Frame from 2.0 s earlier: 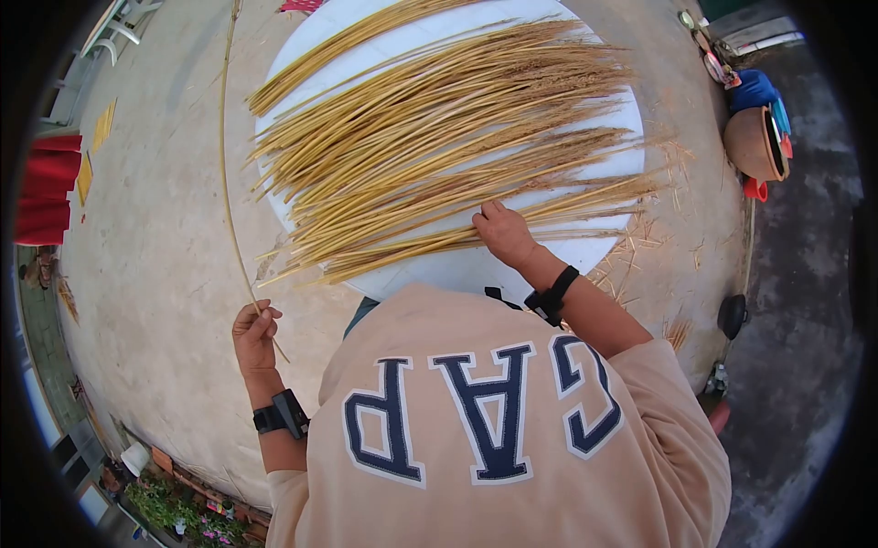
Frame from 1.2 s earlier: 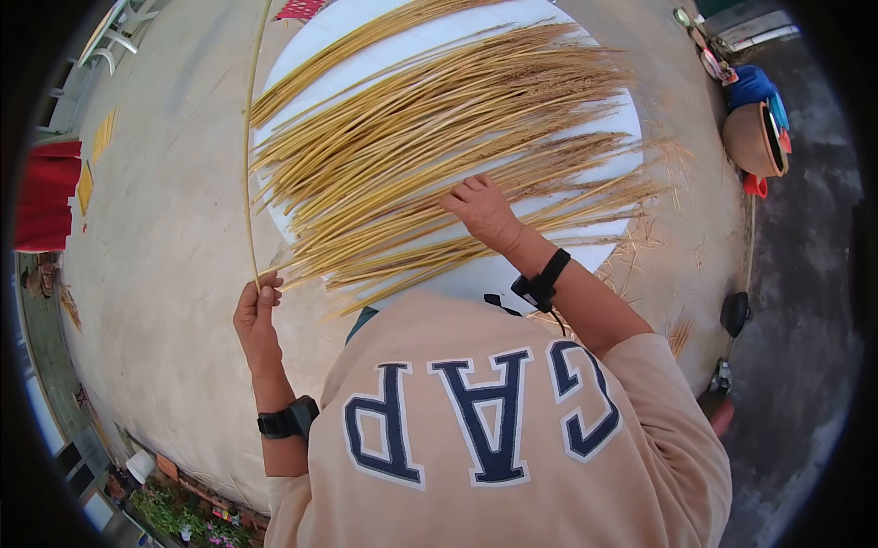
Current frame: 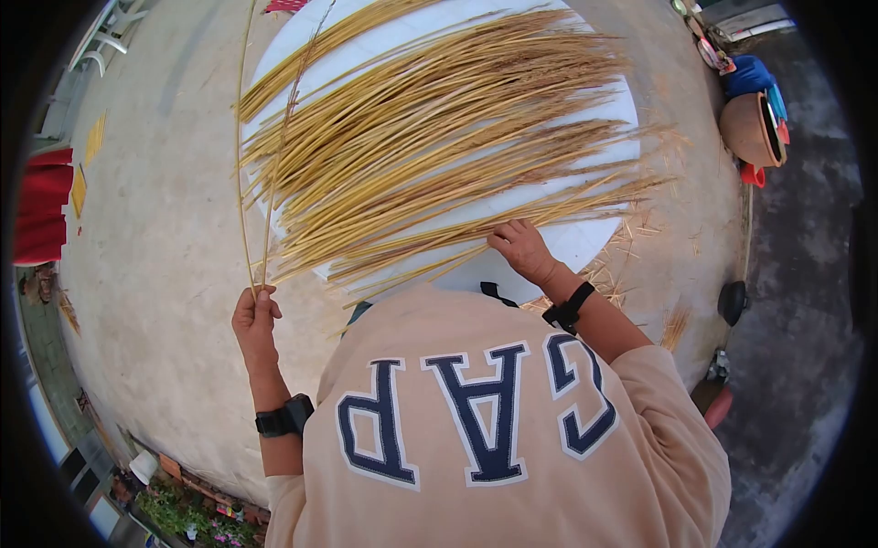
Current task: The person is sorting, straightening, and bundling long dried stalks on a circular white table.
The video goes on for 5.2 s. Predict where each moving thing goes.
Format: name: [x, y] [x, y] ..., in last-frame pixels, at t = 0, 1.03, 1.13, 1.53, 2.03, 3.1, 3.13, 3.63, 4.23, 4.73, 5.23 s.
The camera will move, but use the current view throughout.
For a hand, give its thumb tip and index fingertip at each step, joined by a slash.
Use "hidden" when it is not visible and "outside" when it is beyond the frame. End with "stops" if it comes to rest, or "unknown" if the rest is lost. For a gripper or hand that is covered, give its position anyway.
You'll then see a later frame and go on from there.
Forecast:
small bunch of dried stalks: [261, 148] [283, 151] [284, 151] [289, 154] [468, 179] [185, 246] [164, 203] [120, 207] [170, 178] [421, 167] [154, 168]
loose pile of dried stalks: [473, 236] [477, 236] [477, 237] [473, 241] [498, 234] [473, 246] stops
left hand: [266, 292]/[274, 290] [276, 291]/[283, 287] [276, 290]/[283, 286] [281, 289]/[288, 285] [362, 261]/[362, 258] [166, 370]/[167, 372] [162, 371]/[163, 373] [195, 312]/[201, 309] [242, 288]/[248, 285] [319, 277]/[320, 274] [188, 336]/[192, 337]
right hand: [502, 245]/[494, 239] [481, 233]/[478, 230] [477, 232]/[473, 229] [474, 235]/[470, 232] [445, 251]/[440, 245] [530, 189]/[528, 182] [532, 187]/[531, 181] [466, 235]/[464, 226] [467, 226]/[465, 220] [472, 219]/[466, 213] [524, 175]/[533, 154]

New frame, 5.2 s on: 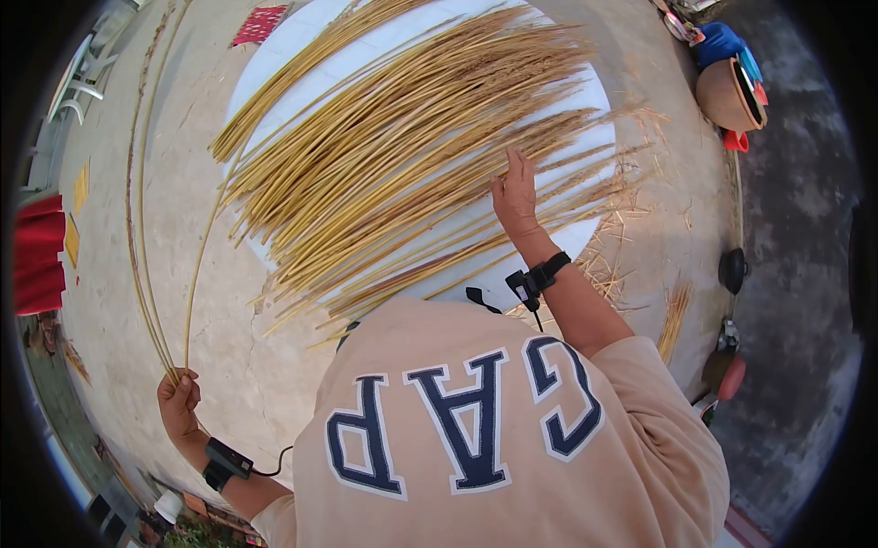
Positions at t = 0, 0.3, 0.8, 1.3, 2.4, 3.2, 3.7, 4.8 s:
small bunch of dried stalks: [143, 219] [94, 285] [104, 273] [117, 254] [136, 239] [153, 222] hidden [158, 221]
loose pile of dried stalks: [460, 253] [455, 256] [455, 254] [450, 257] [445, 247] [441, 242] [434, 236] [430, 229]
left hand: [195, 374]/[199, 374] [178, 362]/[185, 358] [189, 352]/[195, 348] [201, 344]/[208, 342] [215, 339]/[219, 339] [221, 335]/[224, 334] unknown
right hand: [496, 180]/[502, 158] [456, 232]/[438, 217] [462, 221]/[453, 216] [452, 205]/[441, 199] [447, 210]/[444, 201] [430, 194]/[407, 173] [439, 209]/[423, 194] [419, 189]/[410, 188]

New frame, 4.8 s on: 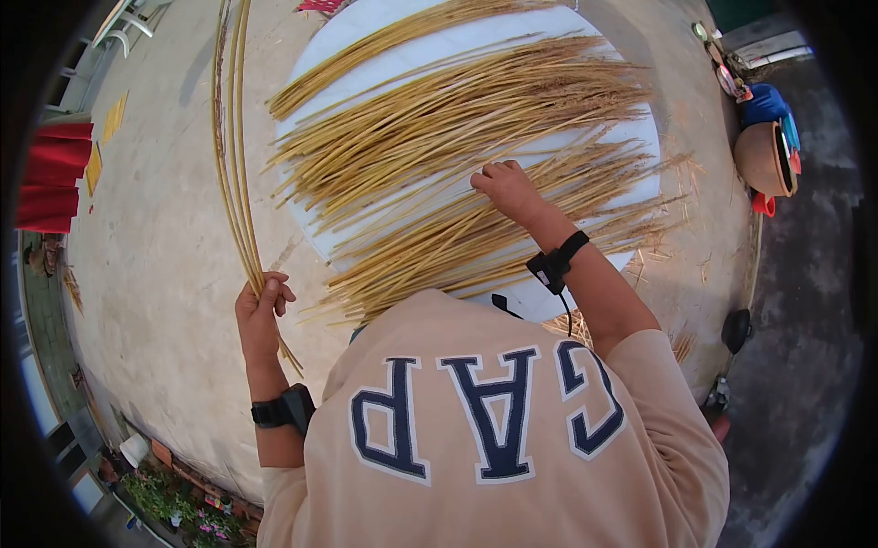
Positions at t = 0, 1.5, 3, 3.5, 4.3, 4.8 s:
small bunch of dried stalks: [230, 158] [227, 166] [276, 169] [282, 171] [293, 171] [278, 159]
left hand: [278, 280]/[285, 282] [269, 291]/[269, 289] [288, 298]/[288, 297] [292, 299]/[292, 298] [299, 299]/[299, 297] [295, 282]/[299, 279]
right hand: [486, 191]/[478, 188] [480, 173]/[466, 161] [469, 166]/[452, 149] [468, 161]/[452, 148] [459, 165]/[449, 153] [469, 160]/[458, 160]

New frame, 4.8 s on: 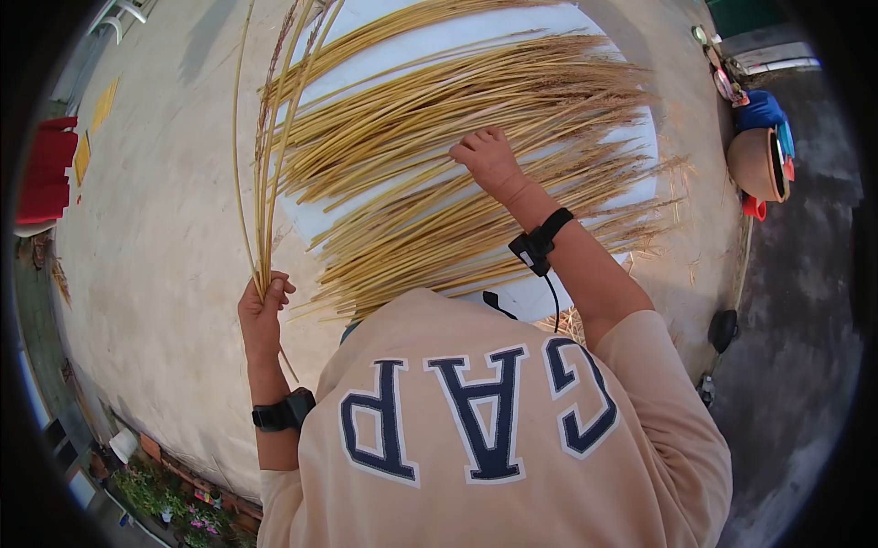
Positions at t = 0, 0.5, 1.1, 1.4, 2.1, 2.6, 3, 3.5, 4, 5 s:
small bunch of dried stalks: [266, 151] [471, 156] [435, 163] [445, 171] [483, 152] [231, 131] [139, 199] [153, 232] [186, 212] [144, 268]
loose pile of dried stalks: [480, 223] [480, 223] [480, 223] [480, 223] [512, 217] [492, 209] [476, 216] [486, 214] [495, 207] [476, 215]
left hand: [283, 282]/[288, 279] [390, 239]/[381, 232] [324, 262]/[323, 259] [316, 273]/[319, 264] [363, 329]/[364, 332] [239, 353]/[242, 355] [202, 297]/[209, 292] [227, 308]/[235, 301] [309, 353]/[313, 342] [224, 352]/[230, 345]
right hand: [467, 156]/[456, 155] [464, 187]/[452, 179] [527, 156]/[523, 147] [538, 159]/[533, 146] [517, 186]/[516, 160] [527, 169]/[526, 137] [523, 172]/[523, 137] [523, 171]/[522, 138] [525, 169]/[525, 136] [471, 263]/[449, 238]

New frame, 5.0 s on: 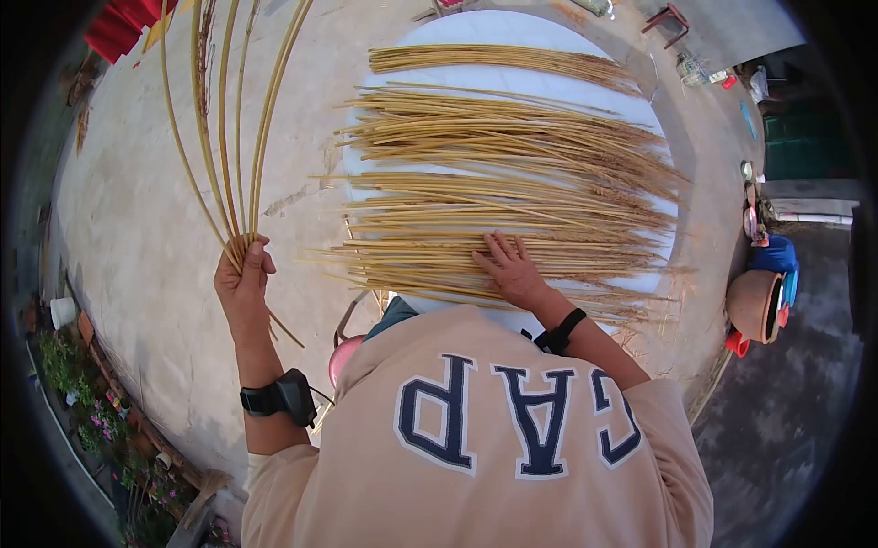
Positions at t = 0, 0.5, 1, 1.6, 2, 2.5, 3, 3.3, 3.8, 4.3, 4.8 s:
small bunch of dried stalks: [226, 123] [213, 117] [211, 112] [285, 105] [291, 99] [304, 104] [309, 113] [327, 117] [330, 121] [335, 110] [384, 90]
left hand: [255, 242]/[263, 239] [239, 240]/[245, 237] [247, 269]/[252, 265] [266, 295]/[271, 291] [272, 292]/[277, 288] [282, 285]/[287, 282] [281, 292]/[286, 292] [284, 288]/[290, 288] [287, 283]/[291, 283] [289, 282]/[294, 284] [306, 274]/[309, 277]
right hand: [489, 279]/[481, 249] [518, 254]/[525, 225] [528, 261]/[538, 230] [524, 226]/[528, 203] [523, 230]/[524, 209] [516, 217]/[518, 198] [500, 189]/[497, 172] [502, 182]/[500, 174] [495, 174]/[490, 166] [495, 181]/[491, 171] [485, 192]/[477, 182]

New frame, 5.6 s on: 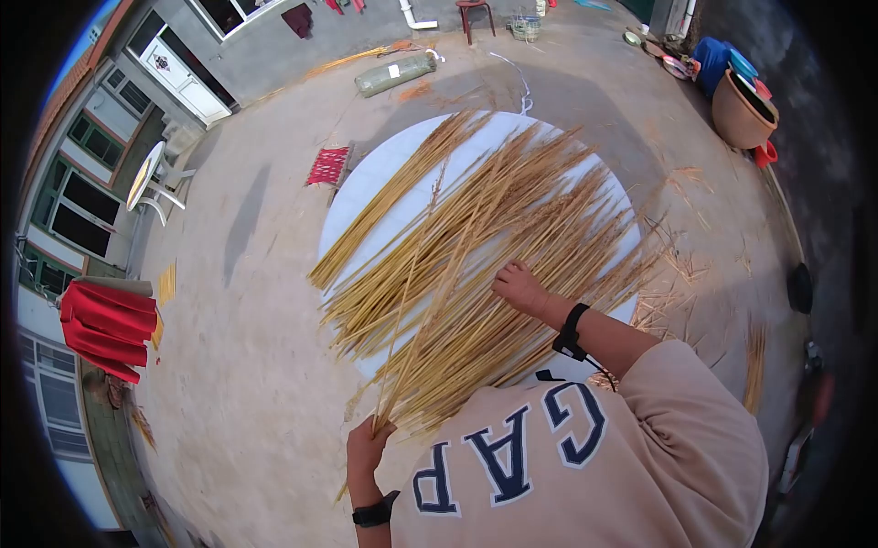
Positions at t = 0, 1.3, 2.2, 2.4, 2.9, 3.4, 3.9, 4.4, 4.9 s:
small bunch of dried stalks: [442, 288] [191, 420] [266, 309] [364, 274] [360, 311] [264, 379] [273, 368] [409, 275] [372, 293]
single dried stalk: hidden hidden hidden hidden hidden [449, 229] [432, 221] [468, 215] [468, 215]
left hand: [392, 425]/[385, 427] [301, 454]/[310, 454] [341, 408]/[348, 411] [374, 381]/[377, 382] [378, 426]/[378, 431] [337, 472]/[343, 475] [340, 449]/[345, 451] [395, 374]/[393, 372] [402, 375]/[401, 371]
right hand: [500, 292]/[497, 287] [456, 256]/[450, 249] [500, 278]/[510, 270] [498, 314]/[507, 302] [459, 255]/[449, 236] [455, 259]/[443, 251] [479, 294]/[484, 284] [465, 351]/[469, 334] [445, 333]/[433, 317]

